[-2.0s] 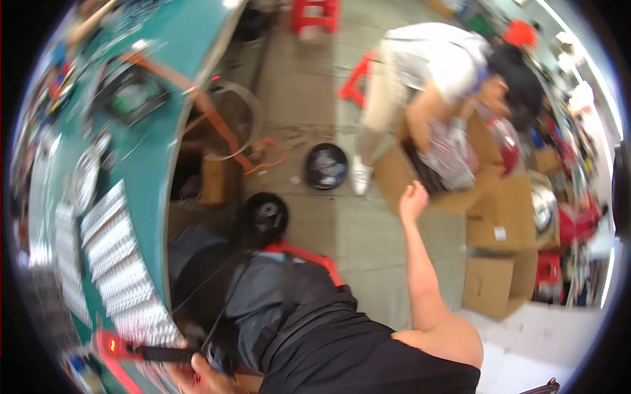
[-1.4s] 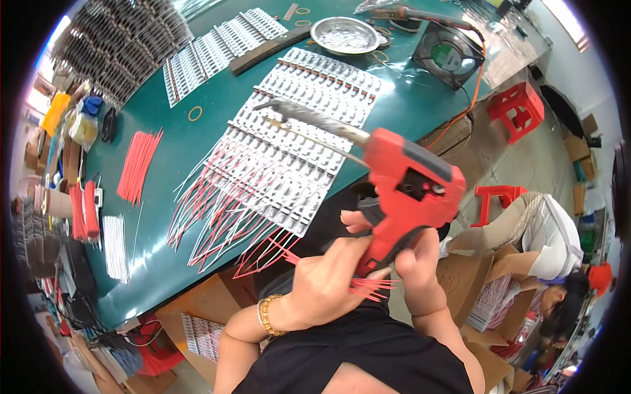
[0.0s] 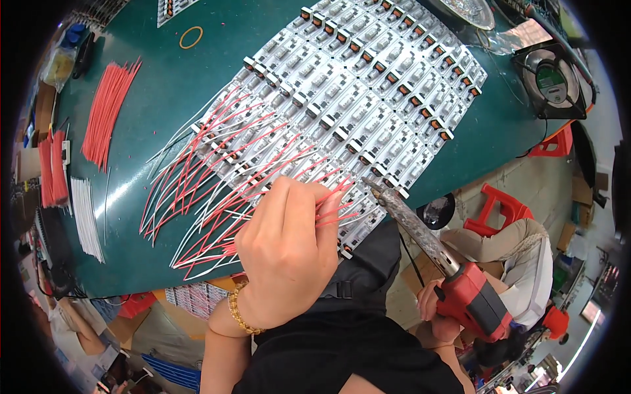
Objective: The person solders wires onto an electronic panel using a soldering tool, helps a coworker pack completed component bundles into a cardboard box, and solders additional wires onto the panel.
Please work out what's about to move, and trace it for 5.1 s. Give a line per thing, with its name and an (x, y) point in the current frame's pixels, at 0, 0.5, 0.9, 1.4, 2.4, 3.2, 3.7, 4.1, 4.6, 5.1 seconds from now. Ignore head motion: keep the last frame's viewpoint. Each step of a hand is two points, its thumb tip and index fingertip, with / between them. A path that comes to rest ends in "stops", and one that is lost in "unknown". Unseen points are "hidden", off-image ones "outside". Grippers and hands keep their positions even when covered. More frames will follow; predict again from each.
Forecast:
red and black soldering gun: (465, 292) (464, 288) (468, 295) (482, 294) (467, 295) (466, 296) (462, 296) (559, 234) (571, 167) (493, 293)
small bunch of red wires: (330, 205) (331, 204) (331, 201) (272, 195) (338, 209) (338, 208) (338, 208) (333, 208) (277, 193) (328, 235)
left hand: (332, 195)/(319, 202) (330, 196)/(319, 202) (329, 195)/(320, 198) (297, 188)/(282, 194) (341, 199)/(329, 203) unknown
right hand: (426, 319)/(426, 313) (442, 312)/(428, 310) (426, 318)/(427, 311) (466, 335)/(444, 272) (444, 322)/(431, 318) (438, 318)/(426, 320) (427, 317)/(422, 318) (533, 268)/(536, 199) (555, 200)/(541, 146) (476, 338)/(467, 269)

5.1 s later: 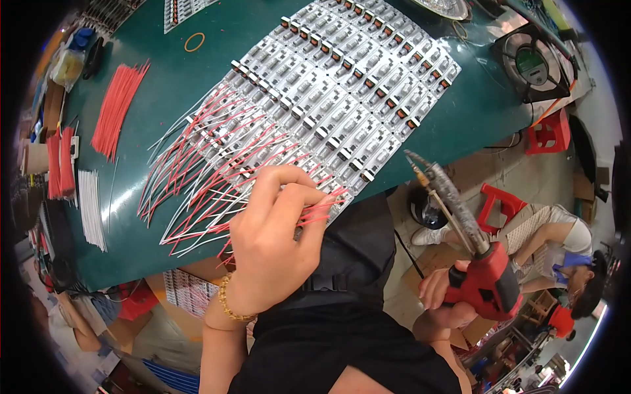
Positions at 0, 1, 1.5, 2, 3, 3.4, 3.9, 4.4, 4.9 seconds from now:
red and black soldering gun: (488, 274) (459, 291) (454, 290) (453, 297) (491, 261) (477, 261) (481, 263) (497, 251) (489, 253)
small bunch of red wires: (315, 210) (321, 208) (330, 221) (329, 223) (359, 187) (378, 158) (380, 162) (362, 171) (323, 130)
left hand: (324, 199)/(314, 199) (328, 195)/(319, 199) (337, 205)/(331, 207) (335, 205)/(330, 206) (332, 176)/(327, 172) (379, 159)/(374, 154) (377, 161)/(373, 154) (361, 168)/(355, 163) (328, 136)/(324, 126)
right hand: (473, 321)/(459, 252) (432, 319)/(419, 314) (447, 325)/(421, 310) (426, 327)/(418, 316) (480, 301)/(463, 244) (471, 301)/(444, 258) (465, 296)/(442, 284) (484, 292)/(463, 232) (479, 294)/(456, 240)

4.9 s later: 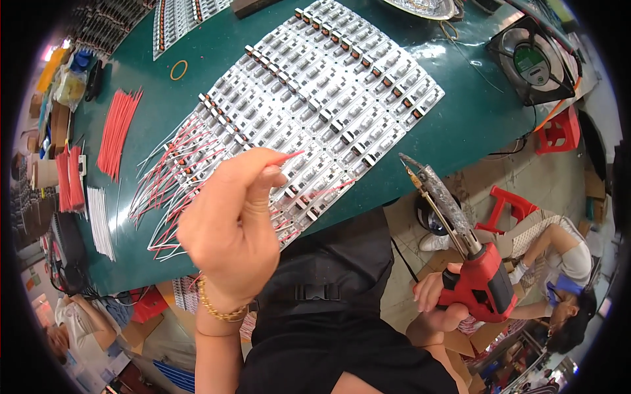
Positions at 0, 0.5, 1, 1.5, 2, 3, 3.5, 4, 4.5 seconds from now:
red and black soldering gun: (481, 274) (464, 282) (446, 280) (452, 290) (463, 276) (467, 286) (410, 254) (409, 256) (427, 286)
small bunch of red wires: (278, 163) (320, 184) (325, 187) (322, 187) (319, 171) outside hidden hidden hidden
left hand: (285, 167)/(277, 159) (324, 179)/(317, 181) (328, 181)/(320, 180) (330, 182)/(319, 183) (311, 175)/(310, 172) (308, 376)/(315, 381) (370, 298)/(378, 279) (388, 297)/(390, 263) (402, 313)/(394, 274)
right hand: (466, 318)/(447, 257) (444, 330)/(438, 259) (401, 302)/(402, 293) (407, 306)/(407, 301) (442, 325)/(431, 253) (443, 338)/(435, 260) (406, 335)/(423, 265) (473, 312)/(467, 308) (449, 293)/(445, 299)

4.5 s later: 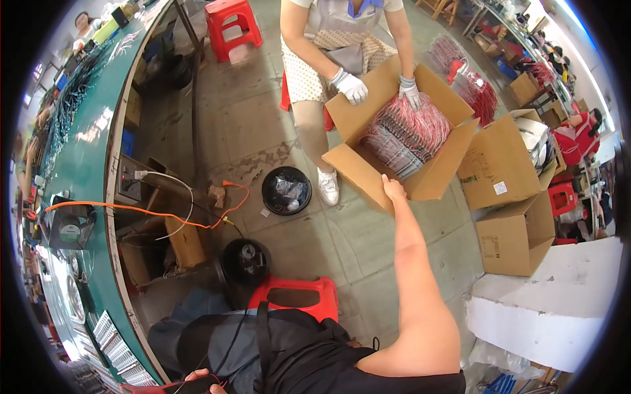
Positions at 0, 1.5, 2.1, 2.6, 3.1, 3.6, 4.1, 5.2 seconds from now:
red and black soldering gun: (148, 390) (174, 384) (193, 349) (193, 336) (185, 342) (196, 346) (184, 352) (187, 348)
small bunch of red wires: hidden hidden (243, 391) (205, 373) (206, 376) (204, 370) (204, 379) (204, 376)
left hand: (211, 385)/(195, 371) (237, 385)/(215, 375) (248, 376)/(225, 372) (207, 378)/(205, 376) (207, 381)/(209, 378) (205, 376)/(208, 374) (207, 383)/(209, 382) (207, 380)/(210, 378)
right hand: (380, 175)/(392, 175) outside/(204, 370) (217, 381)/(199, 362) (208, 370)/(193, 342) (205, 371)/(199, 368) (208, 368)/(203, 367) (202, 375)/(196, 372) (202, 375)/(198, 374)

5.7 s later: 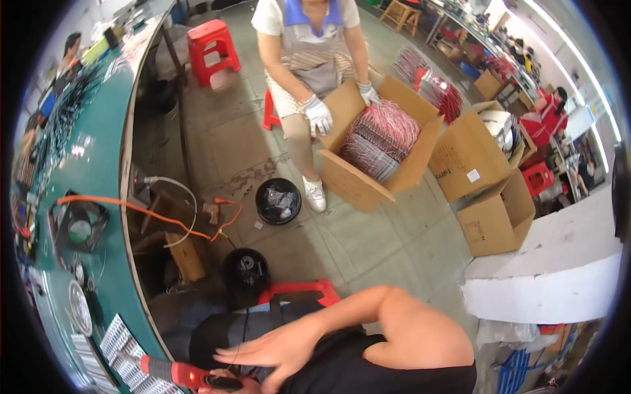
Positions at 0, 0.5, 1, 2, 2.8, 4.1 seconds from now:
red and black soldering gun: (177, 373) hidden hidden outside outside outside
white circuit board panel with attached wires: (128, 360) (128, 360) (128, 360) (128, 360) (128, 360) (156, 380)
left hand: (216, 367)/(200, 385) outside outside outside outside outside
right hand: (269, 383)/(231, 365) (368, 168)/(381, 158) (377, 139)/(395, 129) (265, 313)/(271, 308) (278, 363)/(269, 359) (151, 344)/(142, 321)

